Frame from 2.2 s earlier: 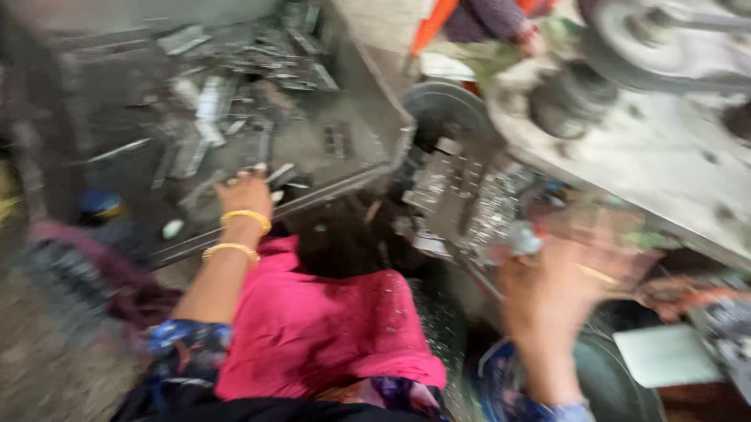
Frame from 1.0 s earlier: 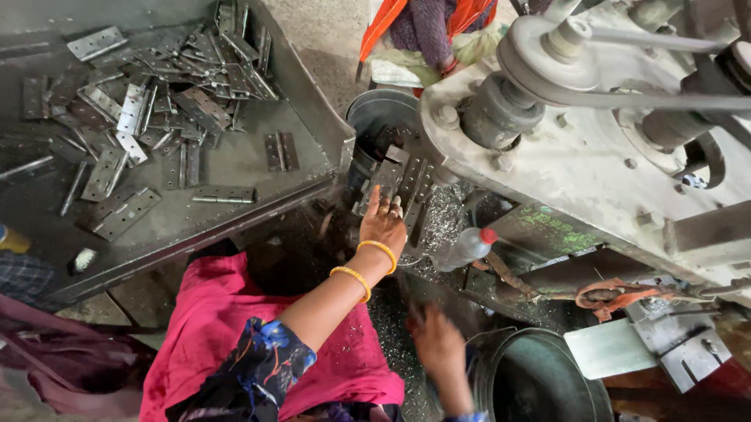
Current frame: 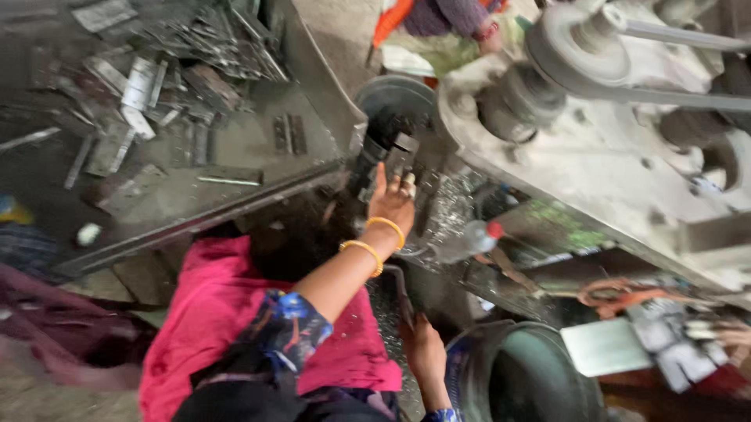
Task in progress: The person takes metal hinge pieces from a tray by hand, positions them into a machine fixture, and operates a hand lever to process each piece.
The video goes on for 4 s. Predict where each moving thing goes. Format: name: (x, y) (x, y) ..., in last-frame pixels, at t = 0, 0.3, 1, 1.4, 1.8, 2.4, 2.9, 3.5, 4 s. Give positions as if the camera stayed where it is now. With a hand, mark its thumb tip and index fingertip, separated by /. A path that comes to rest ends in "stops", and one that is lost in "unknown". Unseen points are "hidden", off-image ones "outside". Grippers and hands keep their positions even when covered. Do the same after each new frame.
bent metal hand lever: (405, 305) (396, 317) (400, 321) (413, 297) (406, 294) (405, 299) (406, 301) (400, 315) (404, 321)
dark steel hinge: (414, 179) (411, 186) (419, 179) (399, 237) (414, 187) (419, 188) (412, 191) (420, 185) (424, 182)
left hand: (402, 208)/(409, 188) (404, 210)/(410, 190) (406, 197)/(414, 178) (394, 257)/(398, 237) (410, 222)/(406, 216) (401, 218)/(403, 193) (394, 223)/(399, 204) (403, 210)/(407, 190) (414, 210)/(411, 195)
right hand: (405, 327)/(418, 326) (394, 333)/(408, 335) (395, 331)/(408, 332) (412, 312)/(426, 307) (409, 310)/(422, 301) (406, 322)/(418, 326) (405, 323)/(419, 323) (399, 330)/(415, 331) (396, 336)/(410, 337)

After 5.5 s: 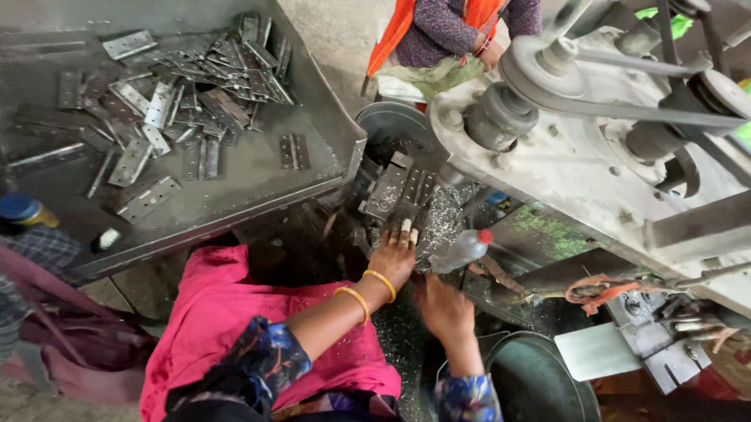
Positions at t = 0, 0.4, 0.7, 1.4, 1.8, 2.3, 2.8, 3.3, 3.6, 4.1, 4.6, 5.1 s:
bent metal hand lever: (422, 281) (419, 300) (410, 312) (406, 309) (405, 324) (404, 318) (409, 307) (435, 321) (426, 322) (416, 290) (407, 309) (408, 299)
folded steel hinge: (407, 219) (413, 204) (415, 199) (418, 194) (421, 196) (412, 198) (418, 193) (422, 229) (424, 199) (413, 210) (416, 206) (416, 191)
left hand: (410, 250)/(414, 231) (404, 237)/(403, 229) (401, 236)/(400, 226) (404, 225)/(406, 206) (403, 222)/(408, 209) (400, 221)/(406, 205) (408, 211)/(410, 194) (405, 262)/(413, 239) (425, 252)/(427, 243) (396, 240)/(402, 221) (403, 231)/(403, 214) (404, 220)/(403, 207)
right hand: (420, 291)/(433, 279) (414, 319)/(429, 308) (411, 327)/(423, 323) (400, 328)/(412, 325) (396, 334)/(409, 341) (405, 333)/(417, 337) (407, 321)/(418, 326) (437, 315)/(449, 308) (435, 301)/(444, 296) (418, 288)/(432, 280) (408, 320)/(419, 316) (408, 331)/(417, 331)

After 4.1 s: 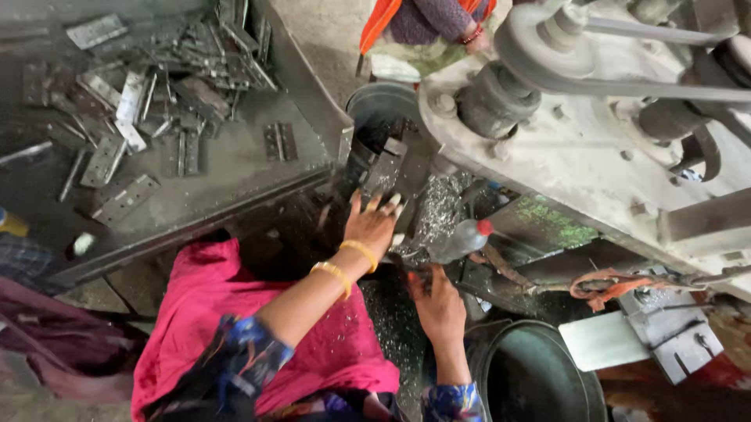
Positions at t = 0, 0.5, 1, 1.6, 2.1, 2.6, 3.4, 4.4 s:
bent metal hand lever: (412, 278) (406, 294) (407, 284) (405, 304) (408, 315) (411, 306) (419, 288) (403, 302)
folded steel hinge: (407, 195) (412, 190) (412, 174) (419, 175) (413, 170) hidden hidden hidden
small dark open hinge: (279, 142) (279, 142) (279, 142) (279, 142) (279, 142) (258, 172) (400, 215) (410, 183)
left hand: (391, 226)/(397, 205) (398, 216)/(398, 198) (398, 205)/(399, 190) (401, 204)/(405, 185) (402, 196)/(403, 179) (280, 178)/(273, 169) (391, 239)/(390, 219) (397, 213)/(401, 193)
right hand: (414, 277)/(429, 267) (407, 305)/(418, 301) (407, 316)/(416, 316) (395, 318)/(407, 322) (410, 314)/(426, 307) (436, 286)/(455, 273) (420, 272)/(445, 260) (410, 305)/(416, 324)

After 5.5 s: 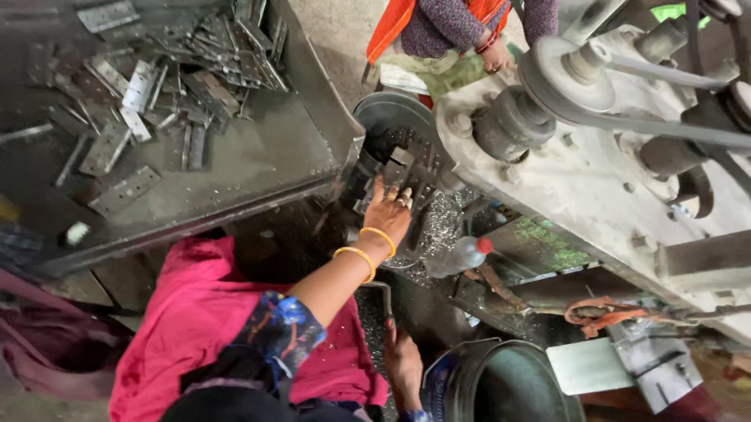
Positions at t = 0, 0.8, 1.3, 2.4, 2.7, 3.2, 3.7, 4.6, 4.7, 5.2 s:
bent metal hand lever: (388, 316) (414, 317) (404, 299) (399, 307) (406, 310) (386, 317) (415, 343) (404, 316) stops
small dark open hinge: (418, 190) (406, 245) (410, 211) (415, 194) (414, 195) (415, 190) hidden hidden hidden hidden
grey open hinge: (187, 147) (187, 147) (187, 147) (187, 147) (187, 147) (187, 147) (179, 160) (388, 237) (389, 238) (388, 186)
left hand: (403, 210)/(406, 197) (387, 255)/(396, 243) (401, 245)/(398, 227) (399, 224)/(401, 206) (400, 216)/(401, 201) (405, 216)/(403, 202) (221, 171)/(208, 167) (373, 248)/(399, 232) (375, 245)/(401, 230) (376, 225)/(388, 203)
right hand: (396, 322)/(396, 338) (450, 299)/(465, 290) (416, 302)/(422, 303) (404, 317)/(403, 319) (413, 315)/(415, 327) (394, 323)/(396, 323) (441, 328)/(469, 309) (432, 298)/(450, 288) (432, 300)/(447, 293) (433, 297)/(454, 289)

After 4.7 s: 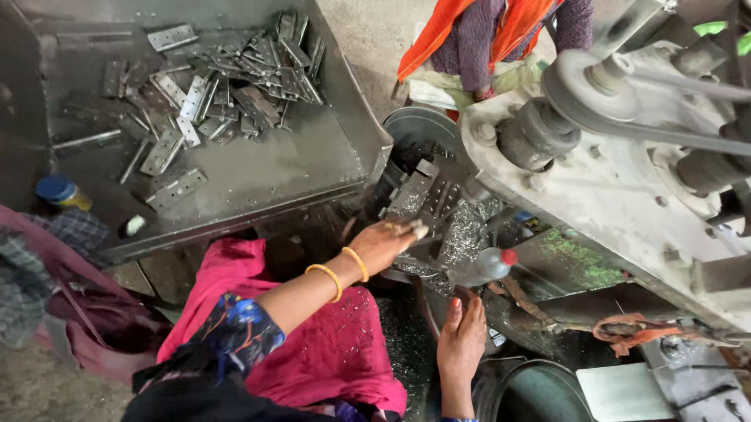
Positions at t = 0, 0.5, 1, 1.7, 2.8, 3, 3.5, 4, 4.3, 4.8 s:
bent metal hand lever: (428, 316) (431, 313) (431, 316) (427, 301) (422, 308) (415, 321) (416, 319) (416, 320) (432, 323) (428, 303)
grey open hinge: (420, 229) (421, 182) (408, 130) (436, 205) (441, 199) (445, 189) (447, 195) (447, 191) (435, 243) (437, 217)
left hand: (403, 245)/(428, 231) (404, 226)/(416, 206) (393, 170)/(403, 152) (419, 238)/(422, 214) (424, 235)/(427, 211) (429, 227)/(434, 205) (428, 220)/(434, 202) (430, 210)/(438, 192) (413, 262)/(418, 254) (425, 253)/(420, 223)
right hand: (456, 300)/(471, 295) (457, 297)/(478, 292) (456, 303)/(479, 298) (432, 306)/(444, 313) (431, 319)/(429, 344) (417, 329)/(419, 353) (421, 329)/(419, 346) (426, 325)/(433, 330) (470, 304)/(485, 298) (432, 301)/(446, 305)

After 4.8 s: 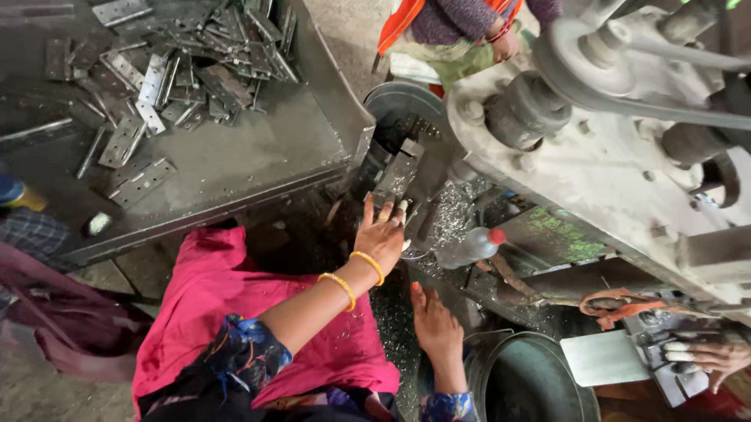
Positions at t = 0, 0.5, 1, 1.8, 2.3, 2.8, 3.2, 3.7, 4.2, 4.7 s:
bent metal hand lever: (412, 290) (397, 303) (411, 299) (414, 321) (429, 307) (419, 308) (451, 312) stops
grey open hinge: (414, 206) (415, 194) (419, 189) (408, 185) hidden hidden hidden hidden hidden hidden
small shiny hinge: (150, 117) (150, 117) (150, 117) (156, 142) (159, 156) (278, 213) (392, 268) (377, 285) (385, 272) (386, 267)
long steel hinge: (142, 183) (142, 183) (142, 183) (142, 183) (127, 190) (210, 196) stops
narrow steel hinge piece: (90, 152) (90, 152) (90, 152) hidden hidden (224, 168) (241, 157) stops
left hand: (407, 239)/(400, 209) (411, 228)/(407, 203) (403, 216)/(406, 200) (392, 211)/(396, 202) (161, 168)/(147, 160) (269, 175)/(272, 176) (394, 278)/(395, 263) (380, 279)/(381, 273) (385, 269)/(386, 261) (370, 255)/(375, 254)
right hand: (416, 288)/(430, 290) (407, 315)/(408, 330) (424, 313)/(428, 298) (409, 327)/(422, 331) (424, 314)/(440, 293) (412, 312)/(430, 294) (388, 294)/(412, 260) (384, 288)/(376, 272) (390, 282)/(380, 264) (404, 272)/(392, 255)

